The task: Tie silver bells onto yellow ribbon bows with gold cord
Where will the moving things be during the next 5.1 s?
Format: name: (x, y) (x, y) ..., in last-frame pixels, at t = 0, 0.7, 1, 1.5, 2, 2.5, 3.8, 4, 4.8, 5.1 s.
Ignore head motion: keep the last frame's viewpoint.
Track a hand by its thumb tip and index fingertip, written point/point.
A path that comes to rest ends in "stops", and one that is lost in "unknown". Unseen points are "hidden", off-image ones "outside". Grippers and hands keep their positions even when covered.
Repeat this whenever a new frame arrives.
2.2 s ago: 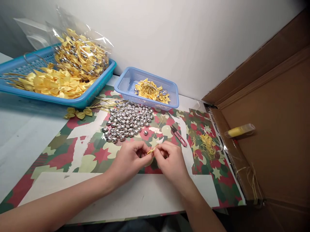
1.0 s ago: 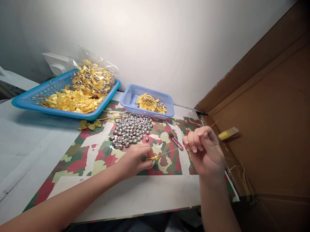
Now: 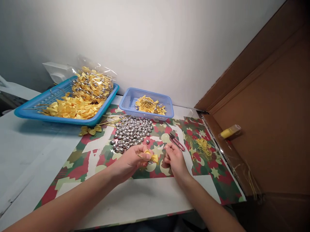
yellow ribbon bow with silver bell: (152, 157) (148, 148) stops
thin gold cord with needle: (162, 157) (153, 153) stops
left hand: (154, 156)/(145, 158) (148, 147)/(145, 149) (148, 147)/(144, 149) (148, 147)/(144, 149) (148, 147)/(145, 149) (150, 148)/(146, 150) (150, 150)/(143, 153) (150, 150)/(145, 152) (151, 150)/(144, 153) (150, 148)/(149, 151)
right hand: (165, 145)/(165, 152) (157, 155)/(154, 155) (155, 156)/(151, 158) (155, 156)/(152, 159) (155, 157)/(152, 159) (155, 156)/(152, 159) (156, 156)/(153, 160) stops

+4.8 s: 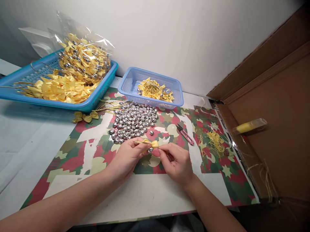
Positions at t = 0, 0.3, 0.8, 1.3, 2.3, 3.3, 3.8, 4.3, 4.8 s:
thin gold cord with needle: (158, 148) (158, 148) (158, 148) hidden hidden hidden hidden hidden (200, 146)
left hand: (155, 144)/(147, 147) (154, 142)/(152, 145) (153, 142)/(148, 145) (155, 143)/(148, 146) (156, 143)/(147, 146) (153, 142)/(148, 146) (155, 145)/(153, 149) (159, 143)/(151, 147) (157, 140)/(148, 144)
right hand: (161, 150)/(158, 154) (162, 149)/(158, 154) (162, 150)/(158, 154) (161, 150)/(157, 155) (159, 148)/(156, 153) (157, 150)/(156, 151) (160, 144)/(155, 150) (162, 144)/(157, 146) (244, 144)/(239, 148)

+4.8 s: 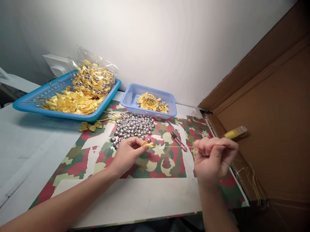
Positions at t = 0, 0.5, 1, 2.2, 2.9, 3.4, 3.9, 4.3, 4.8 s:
yellow ribbon bow with silver bell: (149, 145) (149, 145) (155, 153) (155, 154) stops
thin gold cord with needle: (186, 147) (168, 157) (166, 155) hidden hidden hidden hidden hidden hidden
left hand: (153, 145)/(146, 150) (151, 143)/(145, 142) (157, 156)/(155, 153) stops
right hand: (216, 143)/(213, 147) (187, 154)/(184, 153) (172, 156)/(168, 154) (161, 161)/(160, 167) stops

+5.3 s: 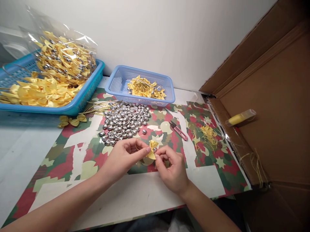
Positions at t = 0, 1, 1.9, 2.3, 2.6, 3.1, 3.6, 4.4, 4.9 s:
left hand: (154, 151)/(149, 154) (153, 146)/(146, 155) (152, 149)/(148, 151) (151, 148)/(148, 152) (151, 148)/(149, 151) (148, 150)/(147, 152) (145, 151)/(146, 153) (151, 151)/(147, 154) (150, 150)/(146, 153)

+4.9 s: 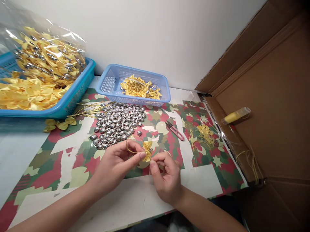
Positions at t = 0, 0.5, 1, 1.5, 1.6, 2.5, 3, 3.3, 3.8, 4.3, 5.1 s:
yellow ribbon bow with silver bell: (147, 151) (148, 151) (147, 151) (147, 151) (147, 151) (149, 152) (148, 149) (148, 150) (145, 146) (144, 150) (141, 146)
left hand: (145, 153)/(141, 156) (145, 153)/(141, 157) (145, 153)/(140, 157) (144, 155)/(142, 158) (143, 155)/(142, 159) (144, 157)/(144, 157) (147, 153)/(146, 154) (148, 153)/(148, 155) (145, 149)/(143, 152) (141, 150)/(142, 152) (140, 145)/(140, 149)
right hand: (152, 164)/(152, 167) (153, 163)/(152, 167) (153, 163)/(152, 167) (153, 163)/(152, 167) (153, 163)/(152, 167) (152, 160)/(151, 163) (151, 155)/(149, 159) (151, 155)/(148, 159) (169, 146)/(165, 142) (146, 149)/(142, 149) (143, 140)/(144, 143)

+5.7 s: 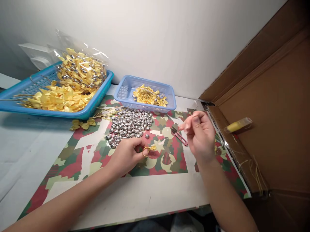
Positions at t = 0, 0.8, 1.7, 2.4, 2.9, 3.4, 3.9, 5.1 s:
thin gold cord with needle: (172, 135) (158, 137) hidden (153, 144) (153, 144) (152, 145) (153, 145) hidden
left hand: (147, 149)/(146, 154) (152, 139)/(152, 152) (151, 142)/(151, 152) (151, 145)/(147, 161) (151, 147)/(147, 163) (153, 147)/(149, 159) (153, 149)/(145, 162) (151, 147)/(145, 159)
right hand: (192, 116)/(190, 120) (163, 133)/(162, 135) (152, 145)/(151, 146) (156, 140)/(156, 144) (156, 143)/(154, 147) (157, 142)/(156, 146) (156, 140)/(155, 144) (154, 142)/(154, 145)

